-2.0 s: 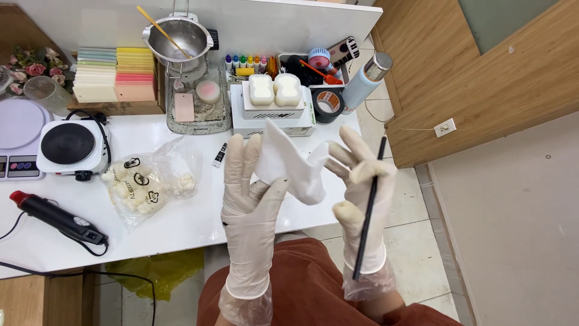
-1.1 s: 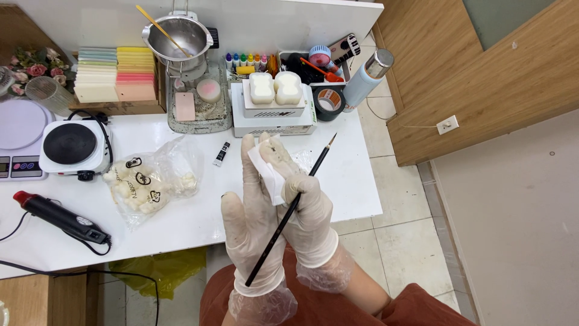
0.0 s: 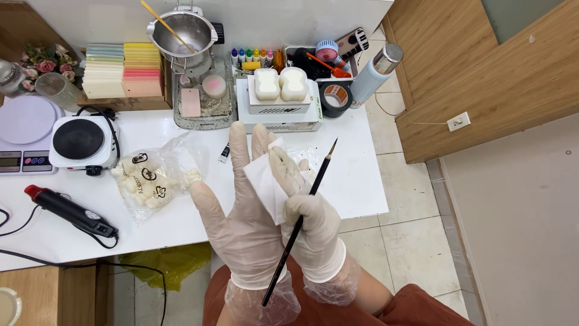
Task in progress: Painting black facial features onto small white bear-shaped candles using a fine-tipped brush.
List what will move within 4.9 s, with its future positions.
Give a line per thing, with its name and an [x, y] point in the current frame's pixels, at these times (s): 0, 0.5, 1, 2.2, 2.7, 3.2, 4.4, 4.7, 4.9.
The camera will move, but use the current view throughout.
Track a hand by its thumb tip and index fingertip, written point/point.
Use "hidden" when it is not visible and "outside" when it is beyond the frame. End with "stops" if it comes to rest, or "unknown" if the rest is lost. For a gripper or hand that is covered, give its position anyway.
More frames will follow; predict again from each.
white tissue wipe: [266, 183] [270, 216] [265, 184] [305, 148] [324, 143] [316, 140] [396, 164] [376, 190] [346, 192]
black fine-tipped paintbrush: [300, 222] [314, 243] [302, 219] [341, 203] [361, 181] [353, 169] [375, 154] [377, 173] [376, 180]
left hand: [187, 191]/[240, 129] [199, 179]/[237, 125] [181, 205]/[258, 135] [300, 208]/[268, 142] [363, 217]/[316, 138] [357, 206]/[330, 138] [347, 246]/[330, 191] [351, 215]/[329, 178] [315, 208]/[292, 188]
right hand: [283, 196]/[296, 206] [291, 231]/[277, 212] [276, 201]/[293, 205] [311, 171]/[304, 159] [341, 174]/[313, 143] [337, 153]/[317, 131] [404, 167]/[401, 156] [393, 178]/[378, 152] [367, 179]/[363, 168]

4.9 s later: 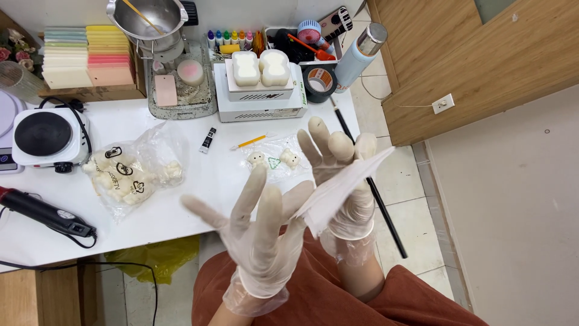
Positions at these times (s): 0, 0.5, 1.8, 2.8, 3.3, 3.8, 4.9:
white tissue wipe: [337, 190] [315, 206] [285, 163] [278, 195] [271, 195] [252, 188] [281, 175]
black fine-tipped paintbrush: [368, 177] [358, 183] [302, 154] [302, 167] [314, 177] [276, 185] [336, 160]
left hand: [304, 206]/[277, 189] [279, 217]/[279, 212] [278, 198]/[241, 154] [335, 275]/[338, 233] [339, 217]/[326, 163] [341, 264]/[342, 202] [261, 187]/[252, 191]
right hand: [359, 176]/[354, 164] [325, 181]/[343, 165] [315, 173]/[278, 125] [282, 207]/[281, 189] [295, 215]/[287, 186] [305, 233]/[275, 180] [301, 167]/[309, 147]

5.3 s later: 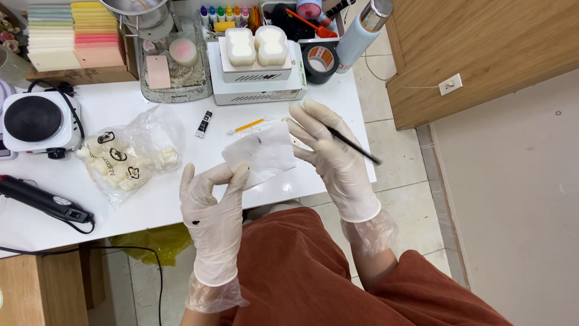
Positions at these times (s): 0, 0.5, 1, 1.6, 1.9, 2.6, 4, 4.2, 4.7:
white tissue wipe: [261, 155] [358, 96] [325, 55] [319, 58] stops
black fine-tipped paintbrush: [337, 134] [419, 97] [351, 61] [350, 107] [317, 143] [314, 139] stops
left hand: [247, 172]/[240, 174] [231, 155]/[221, 143] [218, 172]/[209, 163] [238, 164]/[229, 153] [242, 170]/[235, 160] [179, 183]/[207, 159] [153, 192]/[194, 154] [147, 190]/[204, 142] [150, 179]/[220, 134]
right hand: [320, 132]/[311, 104] [373, 96]/[389, 85] [332, 66]/[330, 56] [317, 119]/[327, 106] [301, 153]/[306, 146] [302, 152]/[306, 147] [298, 147]/[304, 145] stops

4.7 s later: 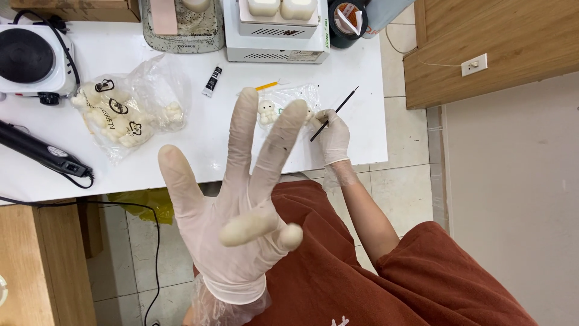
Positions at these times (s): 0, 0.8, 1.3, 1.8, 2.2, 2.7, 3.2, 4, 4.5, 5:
black fine-tipped paintbrush: [334, 114] [373, 131] [373, 138] [370, 144] [342, 150] [306, 121] [310, 135] [305, 150] [319, 136] [347, 128]
left hand: [160, 148]/[249, 100] [184, 142]/[263, 95] [183, 142]/[260, 96] [185, 144]/[263, 97] [180, 145]/[258, 96] [170, 153]/[219, 97] [105, 186]/[188, 92] [112, 175]/[205, 90] [109, 190]/[208, 96] [97, 208]/[186, 95]
right hand: [314, 119]/[320, 117] [304, 188]/[330, 168] [305, 189]/[334, 173] [305, 187]/[333, 179] [294, 192]/[321, 185] [274, 152]/[291, 156] [288, 172]/[298, 169] [278, 189]/[298, 182] [301, 161]/[313, 167] [318, 137]/[322, 143]

